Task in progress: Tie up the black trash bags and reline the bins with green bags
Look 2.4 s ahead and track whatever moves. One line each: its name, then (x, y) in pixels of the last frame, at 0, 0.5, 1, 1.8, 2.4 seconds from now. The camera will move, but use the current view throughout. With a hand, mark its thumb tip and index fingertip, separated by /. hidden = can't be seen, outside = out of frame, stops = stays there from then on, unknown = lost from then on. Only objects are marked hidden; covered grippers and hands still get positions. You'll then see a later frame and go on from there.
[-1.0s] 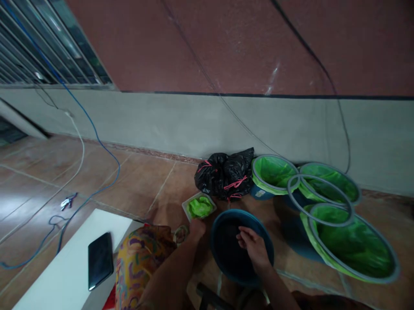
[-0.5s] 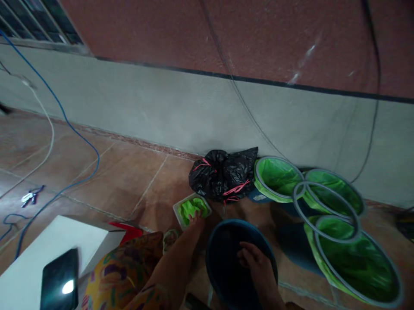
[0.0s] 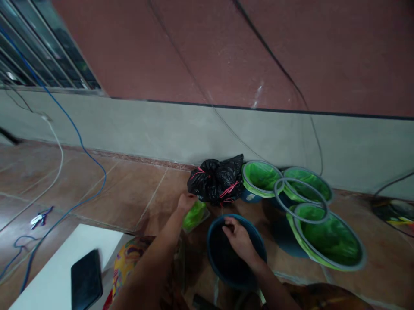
green plastic trash bag: (195, 213) (219, 220) (263, 247) (275, 279) outside
left hand: (199, 200)/(198, 200) (201, 192)/(203, 189) unknown
right hand: (225, 227)/(224, 220) (239, 229)/(235, 215) (292, 235)/(287, 240) (300, 239)/(292, 234) outside/(393, 238)

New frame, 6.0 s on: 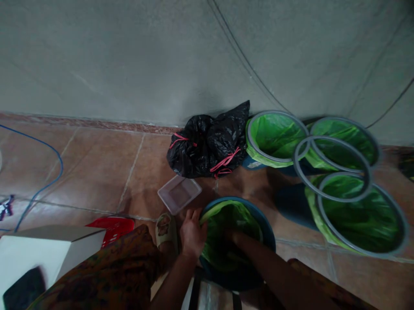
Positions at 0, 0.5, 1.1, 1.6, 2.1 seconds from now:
left hand: (203, 222)/(203, 210) (206, 219)/(202, 209) (199, 215)/(202, 218) (204, 219)/(208, 222) (200, 209)/(204, 211)

